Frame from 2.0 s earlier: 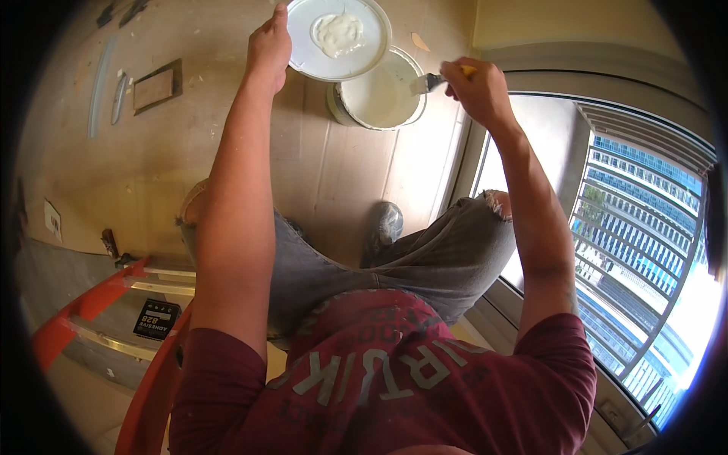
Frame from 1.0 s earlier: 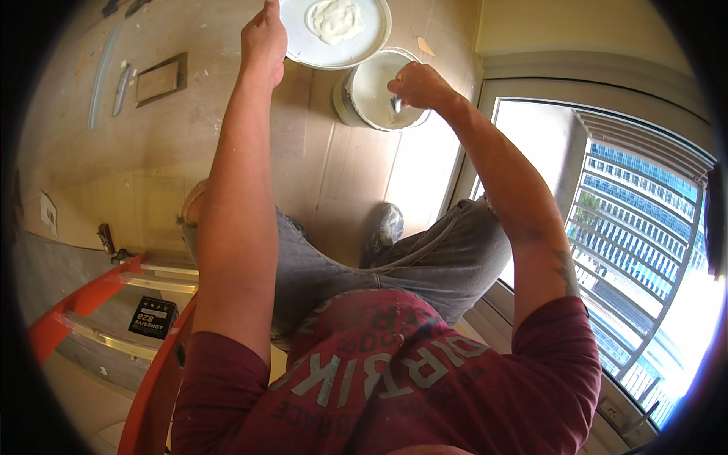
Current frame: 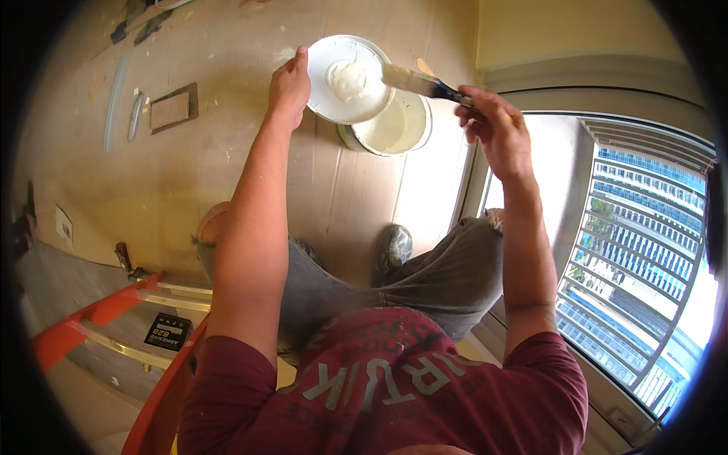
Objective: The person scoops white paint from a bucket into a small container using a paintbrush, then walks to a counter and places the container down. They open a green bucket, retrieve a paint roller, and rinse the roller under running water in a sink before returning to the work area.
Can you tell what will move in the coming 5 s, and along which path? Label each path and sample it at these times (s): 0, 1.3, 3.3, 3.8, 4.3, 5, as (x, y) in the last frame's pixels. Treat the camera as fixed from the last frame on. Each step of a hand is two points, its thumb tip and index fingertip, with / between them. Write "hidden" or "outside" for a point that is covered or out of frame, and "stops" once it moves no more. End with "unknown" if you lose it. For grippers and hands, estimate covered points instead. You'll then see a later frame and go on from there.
round white plastic bucket lid: (348, 80) (333, 72) (337, 81) (340, 75) stops
paintbrush with black and yellow handle: (439, 90) (421, 112) (441, 144) (452, 148) (454, 145) (458, 134)
left hand: (300, 47)/(308, 59) (285, 44)/(290, 54) (291, 48)/(297, 61) (290, 44)/(295, 56) (287, 42)/(293, 55) (289, 39)/(295, 50)
right hand: (477, 100)/(458, 93) (433, 104)/(429, 112) (458, 160)/(449, 145) (474, 156)/(466, 147) (474, 144)/(465, 140) (485, 130)/(475, 133)

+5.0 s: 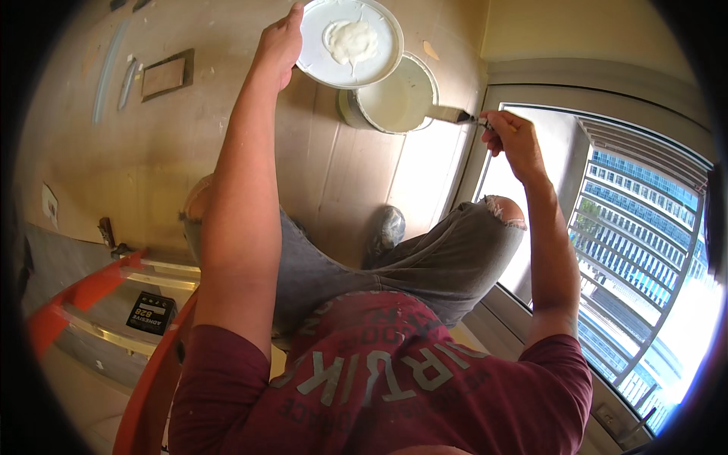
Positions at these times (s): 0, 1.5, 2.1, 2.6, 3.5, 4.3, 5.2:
round white plastic bucket lid: (348, 41) (335, 27) (364, 59) (366, 58) (348, 60) (335, 51) (359, 60)
paintbrush with black and yellow handle: (464, 117) (395, 91) (440, 72) (410, 66) (450, 78) (448, 98) (401, 74)
left hand: (299, 5)/(302, 19) outside/(283, 10) (325, 17)/(327, 29) (324, 17)/(328, 30) (310, 20)/(311, 31) (297, 15)/(296, 27) (324, 18)/(324, 32)
right hand: (492, 116)/(481, 118) (405, 86)/(404, 87) (471, 91)/(460, 77) (434, 96)/(428, 76) (481, 92)/(468, 84) (481, 97)/(465, 95) (424, 94)/(417, 77)

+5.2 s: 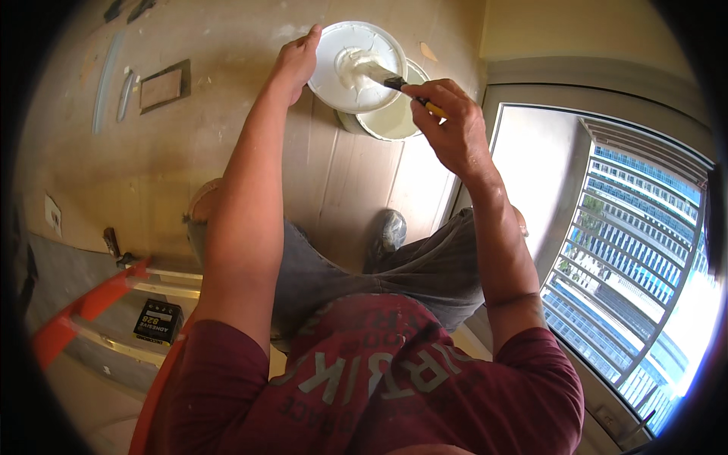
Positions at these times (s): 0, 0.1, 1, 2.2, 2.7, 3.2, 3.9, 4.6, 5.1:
round white plastic bucket lid: (356, 67) (358, 67) (336, 54) hidden (358, 70) (350, 65) (345, 58) stops
paintbrush with black and yellow handle: (397, 84) (398, 79) (406, 97) (400, 82) (399, 98) (439, 101) (438, 134) (450, 132) (451, 135)
left hand: (319, 26)/(320, 39) (317, 27)/(320, 39) (294, 18)/(293, 30) unknown
right hand: (421, 104)/(413, 87) (419, 107)/(410, 88) (418, 92)/(414, 93) (424, 108)/(416, 90) (420, 123)/(412, 106) (464, 127)/(457, 107) (461, 150)/(449, 138) (472, 138)/(464, 132) (478, 140)/(466, 139)

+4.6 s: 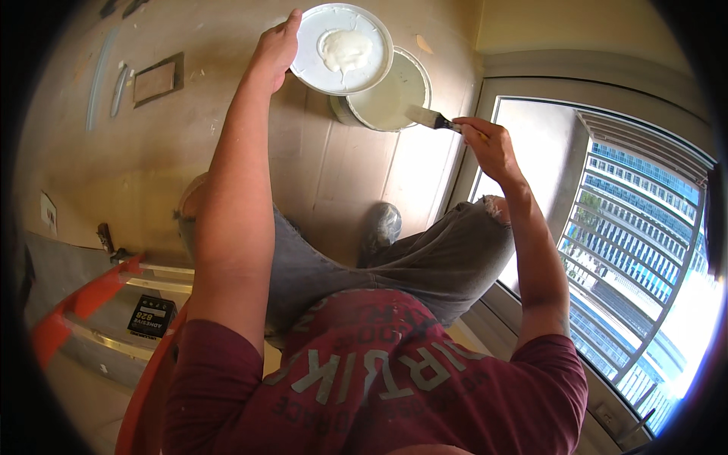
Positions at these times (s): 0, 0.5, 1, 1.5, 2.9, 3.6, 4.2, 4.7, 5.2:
round white plastic bucket lid: (340, 49) (339, 49) (331, 40) (329, 30) (334, 52) (350, 59) (347, 60) (356, 61) (356, 63)
paintbrush with black and yellow handle: (444, 122) (445, 124) (421, 82) (410, 91) (447, 95) (384, 79) (399, 71) (388, 77) (379, 71)
left hand: (297, 10)/(299, 23) (296, 11)/(298, 24) (283, 4)/(285, 18) outside/(277, 12) (293, 14)/(294, 26) (309, 18)/(312, 32) (306, 20)/(309, 32) (317, 20)/(320, 30) (320, 20)/(323, 31)
right hand: (466, 127)/(458, 121) (472, 129)/(460, 129) (430, 78)/(436, 76) (394, 74)/(413, 74) (479, 103)/(466, 97) (407, 109)/(400, 85) (422, 92)/(419, 75) (411, 93)/(404, 83) (396, 91)/(392, 71)

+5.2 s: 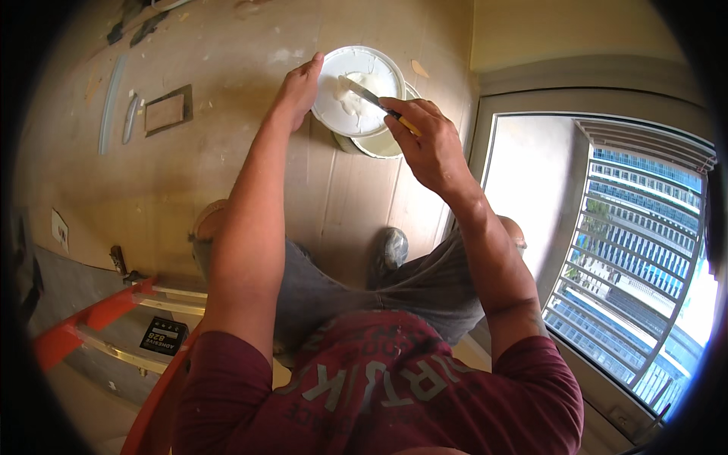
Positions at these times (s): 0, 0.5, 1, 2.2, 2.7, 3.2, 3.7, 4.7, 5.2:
round white plastic bucket lid: (357, 92) (353, 85) (332, 75) (352, 89) (356, 91) (347, 87) (341, 79) (356, 94) (355, 89)
paintbrush with black and yellow handle: (377, 101) (400, 86) (415, 120) (392, 99) (379, 92) (431, 98) (387, 122) (389, 101) (392, 93)
left hand: (321, 52)/(324, 62) (312, 51)/(315, 62) (286, 47)/(291, 58) (315, 51)/(317, 61) (321, 52)/(325, 63) (310, 49)/(312, 60) (300, 43)/(303, 54) (323, 54)/(325, 64) (323, 50)/(326, 61)
right hand: (393, 120)/(388, 101) (421, 108)/(418, 92) (434, 118)/(427, 119) (412, 125)/(406, 107) (398, 114)/(389, 98) (461, 109)/(448, 105) (394, 118)/(395, 118) (415, 115)/(408, 104) (417, 108)/(410, 95)

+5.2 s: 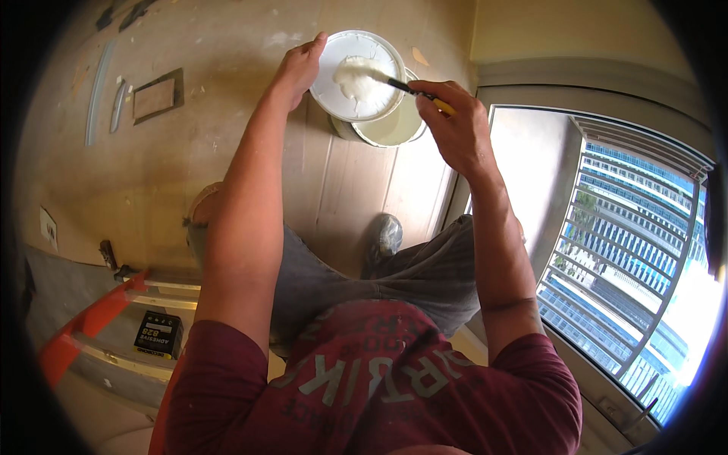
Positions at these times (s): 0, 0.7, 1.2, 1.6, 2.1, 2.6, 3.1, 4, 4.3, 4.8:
round white plastic bucket lid: (356, 76) (355, 74) (343, 73) (334, 66) (348, 77) (352, 77) (351, 77) (339, 63) stops
paintbrush with black and yellow handle: (399, 84) (398, 101) (446, 90) (384, 107) (446, 104) (393, 92) (407, 89) (443, 143) (438, 140) (440, 136)
left hand: (324, 35)/(326, 46) (319, 34)/(323, 46) (308, 34)/(306, 44) (296, 26)/(295, 38) (316, 35)/(315, 45) (318, 37)/(318, 49) (315, 37)/(316, 47) (298, 28)/(300, 39) (302, 27)/(303, 39) (304, 24)/(306, 37)
right hand: (425, 101)/(417, 87) (424, 115)/(415, 100) (475, 100)/(460, 96) (396, 103)/(394, 104) (479, 117)/(465, 108) (419, 112)/(413, 96) (431, 118)/(426, 94) (465, 155)/(456, 142) (461, 150)/(452, 141) (464, 141)/(453, 140)

